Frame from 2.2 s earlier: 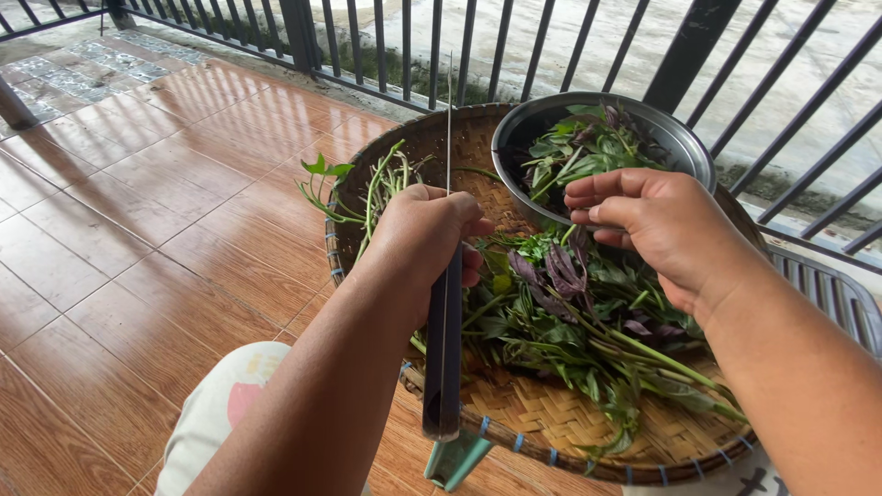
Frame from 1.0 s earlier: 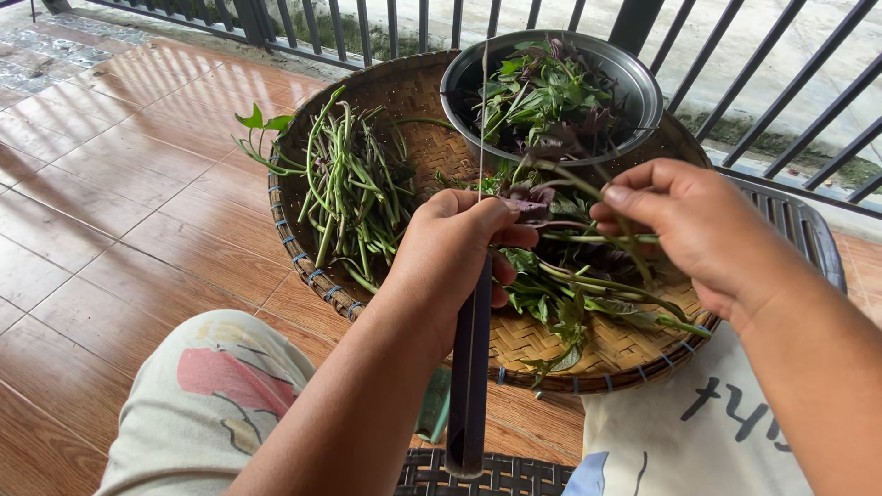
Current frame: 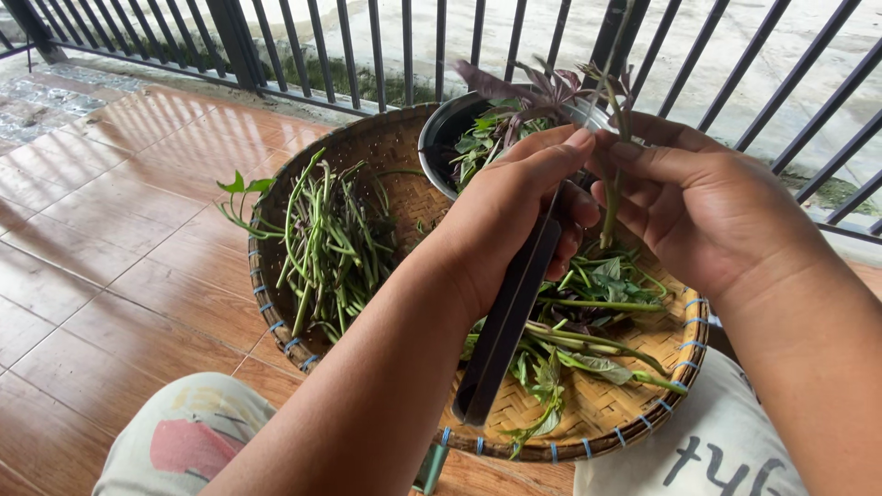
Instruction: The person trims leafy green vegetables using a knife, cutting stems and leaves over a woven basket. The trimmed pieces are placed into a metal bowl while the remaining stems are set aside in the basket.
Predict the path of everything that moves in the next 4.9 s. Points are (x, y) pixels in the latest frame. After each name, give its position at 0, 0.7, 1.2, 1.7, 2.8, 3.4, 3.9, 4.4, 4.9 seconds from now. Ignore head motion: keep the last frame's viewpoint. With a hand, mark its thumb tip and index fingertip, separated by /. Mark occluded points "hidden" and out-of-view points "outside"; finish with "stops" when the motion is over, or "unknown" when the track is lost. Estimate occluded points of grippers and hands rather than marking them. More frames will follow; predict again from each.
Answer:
dark-handled knife: (547, 220) (552, 151) (550, 107) (550, 125) (550, 106) (537, 133) (540, 129) (546, 115) (532, 102)
purple-leaved sprig with thin stem: (617, 131) (624, 84) (617, 85) (606, 108) (610, 114) (595, 127) (604, 132) (613, 127) (636, 106)
left hand: (584, 135)/(598, 137) (592, 75)/(574, 103) (584, 38)/(589, 74) (581, 66)/(572, 98) (585, 53)/(569, 103) (576, 83)/(551, 106) (583, 80)/(565, 123) (581, 56)/(575, 97) (552, 46)/(559, 76)
right hand: (625, 143)/(614, 128) (622, 105)/(616, 85) (617, 106)/(607, 79) (610, 126)/(603, 99) (615, 143)/(605, 114) (600, 151)/(586, 118) (604, 155)/(596, 131) (616, 139)/(604, 121) (639, 120)/(633, 101)

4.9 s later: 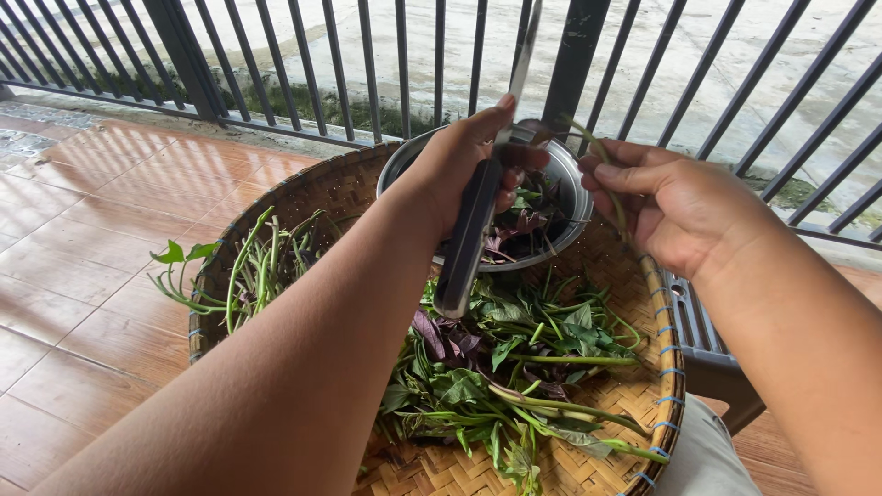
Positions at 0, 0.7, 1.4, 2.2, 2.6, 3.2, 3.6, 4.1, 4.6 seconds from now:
dark-handled knife: (493, 154) (517, 171) (507, 180) (310, 261) (219, 308) (231, 328) (315, 345) (418, 383) (444, 402)
purple-leaved sprig with thin stem: (601, 158) (580, 164) (584, 177) (416, 193) (324, 214) hidden hidden hidden hidden
green sprig with thick straight stem: (576, 360) (576, 360) (576, 360) (576, 360) (576, 360) (576, 360) (576, 360) (576, 360) (551, 354)
left hand: (508, 100)/(519, 125) (553, 110)/(552, 132) (537, 137)/(536, 165) (315, 179)/(344, 201) (208, 235)/(241, 251) (218, 246)/(252, 262) (319, 262)/(344, 284) (435, 312)/(443, 339) (462, 342)/(471, 370)
right hand: (606, 170)/(597, 148) (589, 161)/(569, 160) (590, 175)/(580, 175) (413, 186)/(417, 174) (325, 217)/(328, 194) (294, 252)/(289, 236) (402, 271)/(388, 255) (548, 337)/(546, 320) (567, 374)/(576, 359)

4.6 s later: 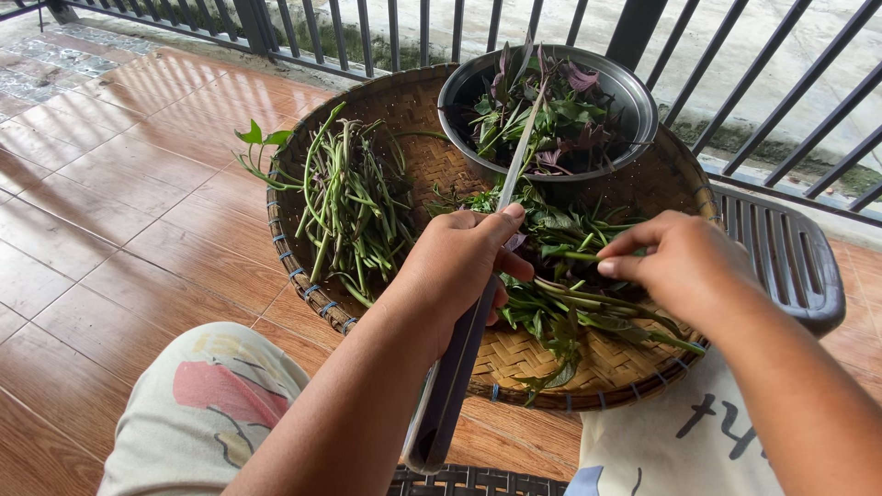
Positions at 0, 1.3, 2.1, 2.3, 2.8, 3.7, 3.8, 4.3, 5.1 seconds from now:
dark-handled knife: (489, 269) (521, 171) (576, 102) (581, 88) (572, 73) (559, 60) (564, 61) (549, 78) (359, 118)
green sprig with thick straight stem: (586, 258) (600, 228) (605, 151) (612, 137) (632, 105) (636, 111) (636, 110) (634, 121) (439, 116)
left hand: (515, 210)/(515, 248) (567, 161)/(538, 160) (627, 97)/(591, 94) (630, 80)/(587, 83) (613, 53)/(581, 76) outside/(589, 40) (606, 15)/(588, 49) (588, 27)/(572, 60) (365, 45)/(379, 82)
right hand: (600, 272)/(610, 262) (595, 226)/(586, 219) (616, 99)/(594, 114) (617, 89)/(598, 97) (629, 74)/(625, 84) (626, 77)/(625, 79) (623, 77)/(624, 82) (636, 78)/(628, 85) (444, 87)/(441, 83)

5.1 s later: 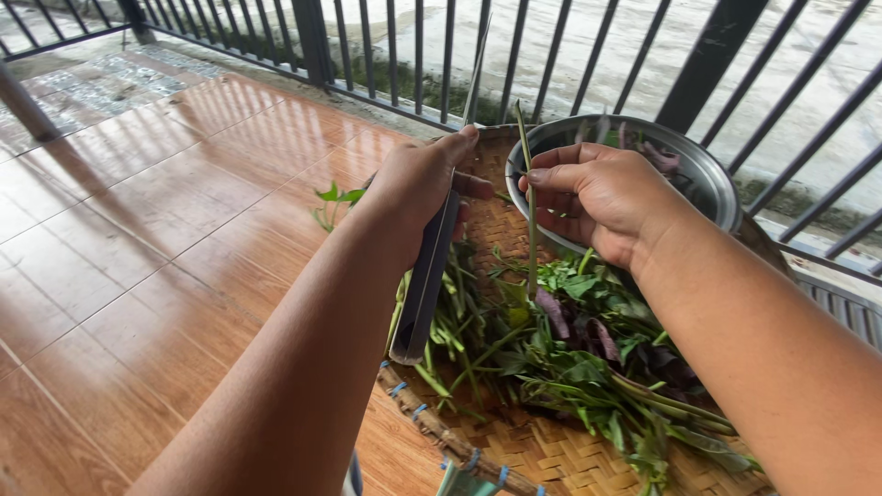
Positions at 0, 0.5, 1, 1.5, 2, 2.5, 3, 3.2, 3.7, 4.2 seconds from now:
dark-handled knife: (451, 196) (376, 247) (419, 254) (518, 304) (564, 365) (571, 375) (607, 356) (608, 356) (693, 328) (678, 259)
green sprig with thick straight stem: (531, 200) (429, 256) hidden hidden hidden hidden hidden hidden hidden hidden
purple-leaved sprig with long curved stem: (668, 404) (668, 404) (668, 404) (668, 404) (658, 401) (723, 333) (844, 225) (829, 203) (777, 205) (781, 151)
left hand: (471, 132)/(473, 162) (384, 187)/(394, 205) (434, 185)/(437, 200) (554, 238)/(546, 257) (607, 316)/(556, 298) (612, 317)/(580, 306) (654, 291)/(633, 278) (659, 288)/(638, 268) (762, 273)/(740, 349) (756, 201)/(732, 180)
right hand: (540, 173)/(536, 168) (455, 200)/(446, 195) (505, 206)/(494, 199) (636, 256)/(619, 247) (639, 410)/(640, 393) (714, 322)/(686, 326) (858, 232)/(804, 226) (842, 219)/(795, 211) (792, 214)/(760, 206) (768, 190)/(754, 164)

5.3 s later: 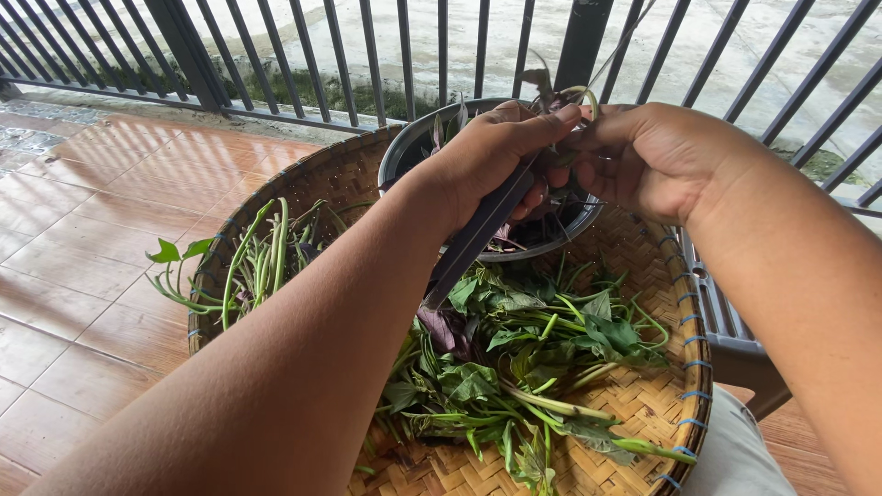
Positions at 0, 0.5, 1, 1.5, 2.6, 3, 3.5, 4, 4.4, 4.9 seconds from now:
dark-handled knife: (532, 165) (516, 147) (512, 152) (496, 138) (496, 131) (512, 136) (512, 149) (509, 148) (526, 160) (489, 133)
purple-leaved sprig with long curved stem: (588, 102) (580, 85) (573, 91) (580, 99) (576, 146) (590, 134) (578, 127) (573, 124) (585, 130) (584, 115)
left hand: (570, 109)/(550, 146) (549, 97)/(551, 140) (545, 96)/(543, 119) (525, 70)/(538, 111) (519, 71)/(516, 115) (542, 81)/(539, 127) (548, 100)/(543, 122) (545, 89)/(539, 104) (569, 104)/(547, 104) (510, 67)/(520, 115)
right hand: (578, 126)/(565, 126) (577, 131)/(565, 108) (566, 124)/(560, 109) (585, 123)/(564, 112) (589, 175)/(569, 140) (618, 145)/(603, 150) (605, 147)/(607, 142) (600, 146)/(596, 142) (585, 158)/(577, 146) (585, 168)/(570, 165)

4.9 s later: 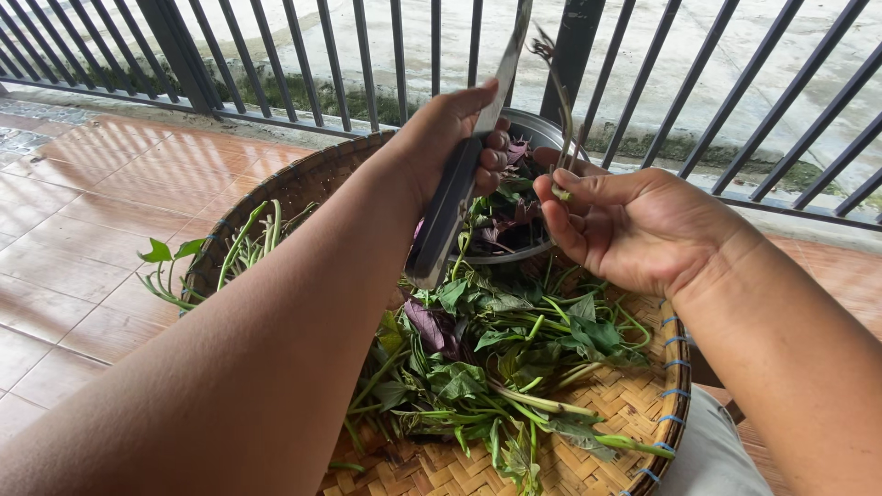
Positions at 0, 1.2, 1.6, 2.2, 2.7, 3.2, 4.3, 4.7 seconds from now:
dark-handled knife: (477, 141) (473, 148) (446, 151) (223, 305) (191, 371) (228, 377) (396, 438) (410, 441)
purple-leaved sprig with long curved stem: (565, 124) (560, 158) (535, 141) (373, 238) (253, 326) hidden hidden hidden
short sprig with dark purple leaf: hidden hidden hidden hidden hidden hidden (515, 396) (521, 365)
left hand: (497, 78)/(506, 124) (505, 101)/(502, 137) (471, 90)/(471, 132) (216, 234)/(246, 243) (181, 300)/(218, 316) (217, 300)/(250, 316) (410, 366)/(425, 365) (421, 376)/(436, 371)
right hand: (567, 174)/(553, 171) (573, 207)/(546, 185) (551, 181)/(535, 158) (368, 248)/(366, 232) (260, 293)/(246, 253) (330, 307)/(312, 278) (512, 411)/(515, 383) (548, 392)/(548, 377)

